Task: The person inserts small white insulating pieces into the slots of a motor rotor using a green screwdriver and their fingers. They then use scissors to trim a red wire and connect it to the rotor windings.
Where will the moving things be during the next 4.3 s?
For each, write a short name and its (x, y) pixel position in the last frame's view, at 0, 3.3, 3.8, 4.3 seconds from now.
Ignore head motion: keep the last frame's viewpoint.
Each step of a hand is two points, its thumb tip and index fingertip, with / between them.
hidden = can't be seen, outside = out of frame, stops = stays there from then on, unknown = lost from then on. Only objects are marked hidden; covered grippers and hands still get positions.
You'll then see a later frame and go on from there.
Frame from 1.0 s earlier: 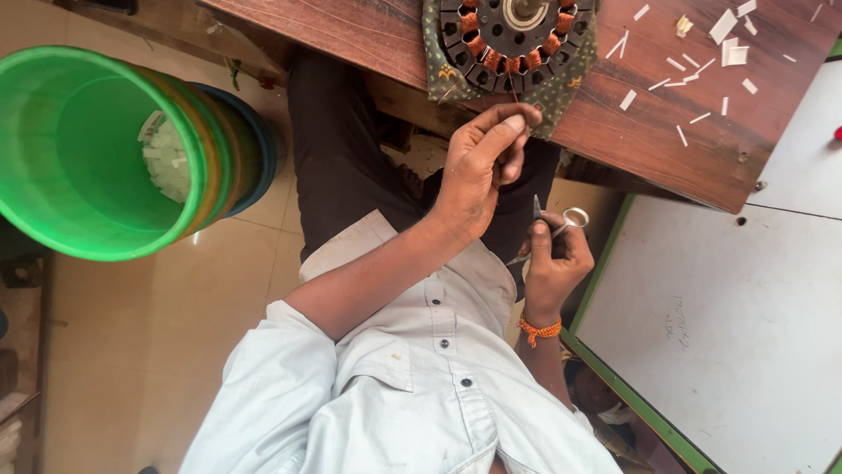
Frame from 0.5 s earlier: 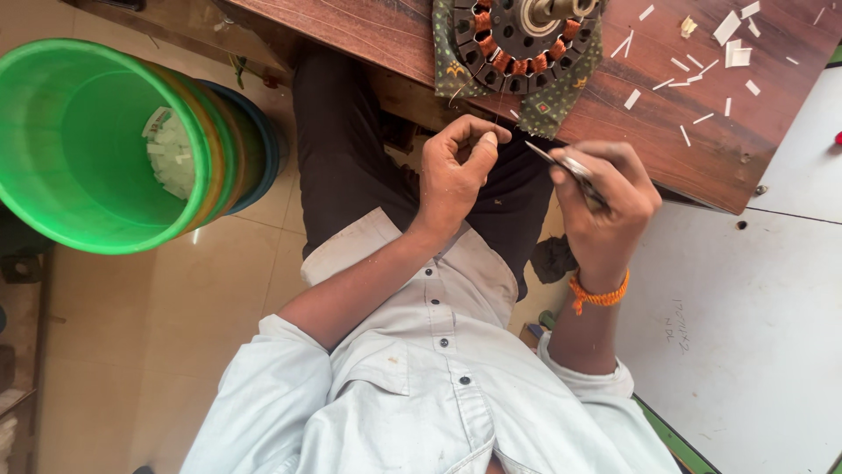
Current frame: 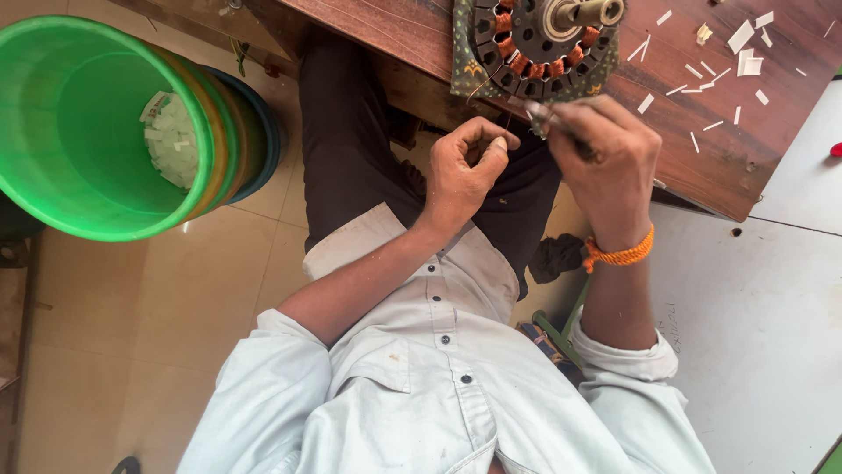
metal scissors: (558, 124) (684, 25) stops
stack of plastic buckets, green on top: (118, 129) outside outside outside
left hand: (503, 142)/(512, 147) outside (50, 67)/outside (12, 118)/outside

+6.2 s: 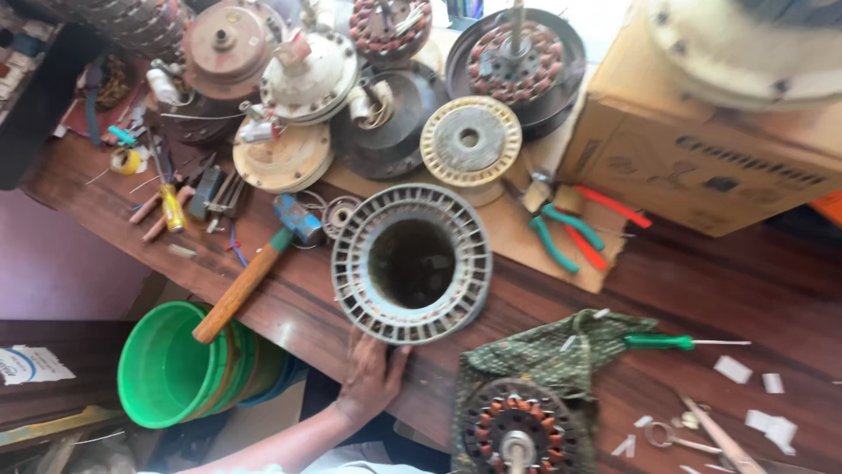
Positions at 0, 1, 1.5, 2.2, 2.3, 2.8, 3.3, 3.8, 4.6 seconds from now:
large grey plastic spool: (413, 267) (413, 267) (413, 267) (413, 267) (413, 267) (413, 267) (413, 267) (427, 279) (374, 280)
left hand: (403, 345)/(397, 324) (399, 340)/(380, 320) (395, 322)/(371, 306) (402, 323)/(378, 305) (402, 323)/(379, 306) (410, 324)/(391, 306) (408, 288)/(388, 255) (482, 281)/(393, 215) (408, 315)/(339, 261)
right hand: (526, 419)/(525, 412) outside/(565, 473) outside outside outside outside outside outside outside

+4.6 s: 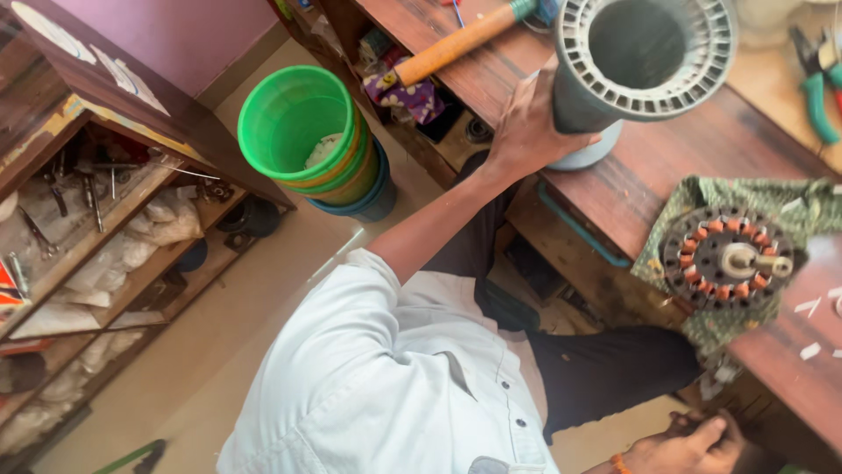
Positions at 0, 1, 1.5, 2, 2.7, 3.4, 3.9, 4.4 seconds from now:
large grey plastic spool: (621, 72) (574, 31) stops
long red test wire: (255, 122) (255, 122) (255, 122) (232, 22) (330, 25) (369, 34) (324, 158) (374, 157)
left hand: (601, 139)/(560, 57) outside outside outside (335, 35)/(330, 30) outside (238, 74)/(254, 82) (360, 200)/(381, 226)
right hand: (722, 422)/(721, 409) (581, 147)/(583, 143) unknown

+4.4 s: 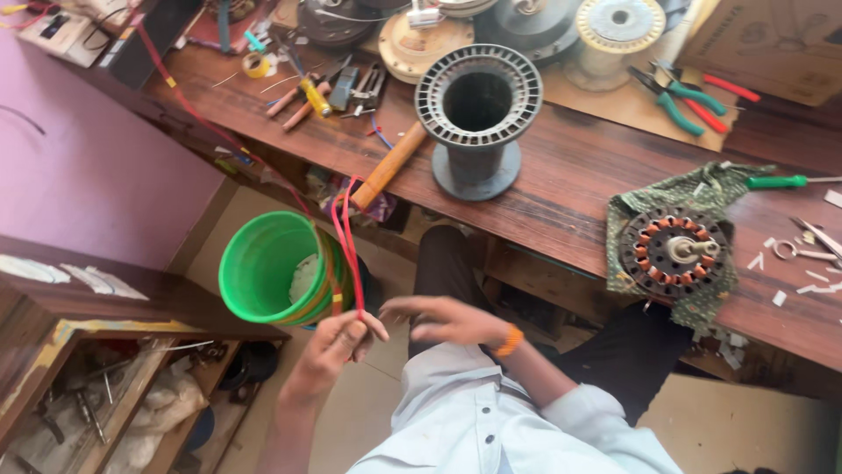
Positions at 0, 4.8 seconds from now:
long red test wire: (350, 263) (424, 308)
left hand: (363, 319)/(388, 334) outside/(152, 14)
right hand: (410, 342)/(382, 313) (670, 180)/(663, 188)

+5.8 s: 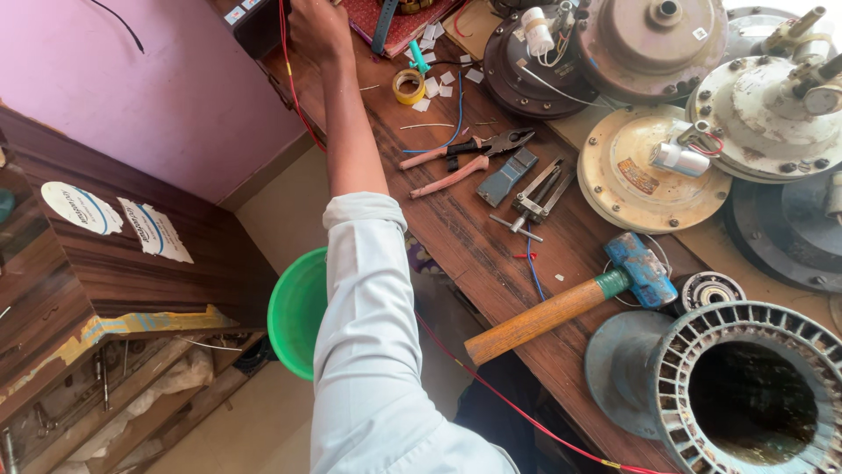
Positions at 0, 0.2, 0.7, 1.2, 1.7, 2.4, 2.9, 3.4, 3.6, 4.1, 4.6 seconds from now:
long red test wire: (460, 365) (463, 368) (511, 389) (586, 425) outside outside outside outside outside outside outside
yellow-handled screwdriver: hidden outside (388, 131) (399, 155) (414, 156) (414, 156) hidden hidden hidden hidden hidden
left hand: outside outside (392, 134)/(383, 109) (415, 143)/(410, 112) (447, 249)/(464, 243) outside outside outside outside outside outside

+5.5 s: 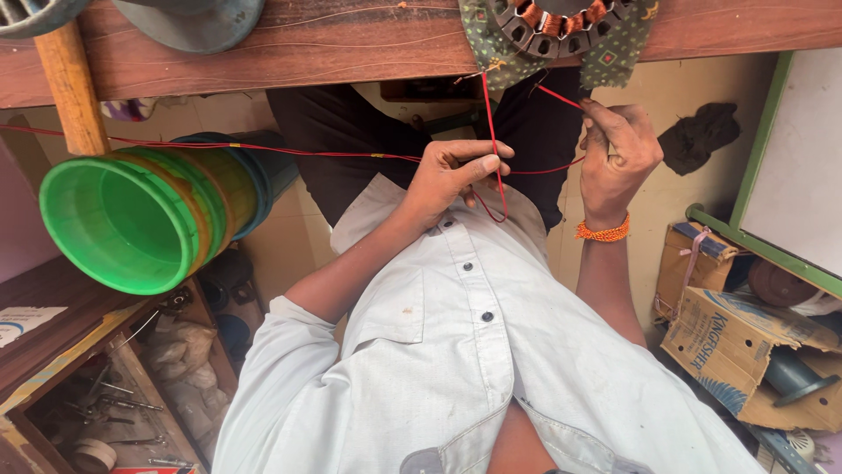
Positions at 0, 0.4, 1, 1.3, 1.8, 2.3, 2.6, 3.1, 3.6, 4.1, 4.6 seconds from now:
right hand: (590, 116)/(585, 102) (592, 112)/(589, 98) (592, 113)/(587, 102) (593, 114)/(586, 103) (590, 120)/(584, 108) (590, 116)/(584, 104) (617, 123)/(618, 107) (598, 121)/(608, 102) (603, 120)/(614, 104) (567, 130)/(575, 116) (560, 127)/(566, 112)

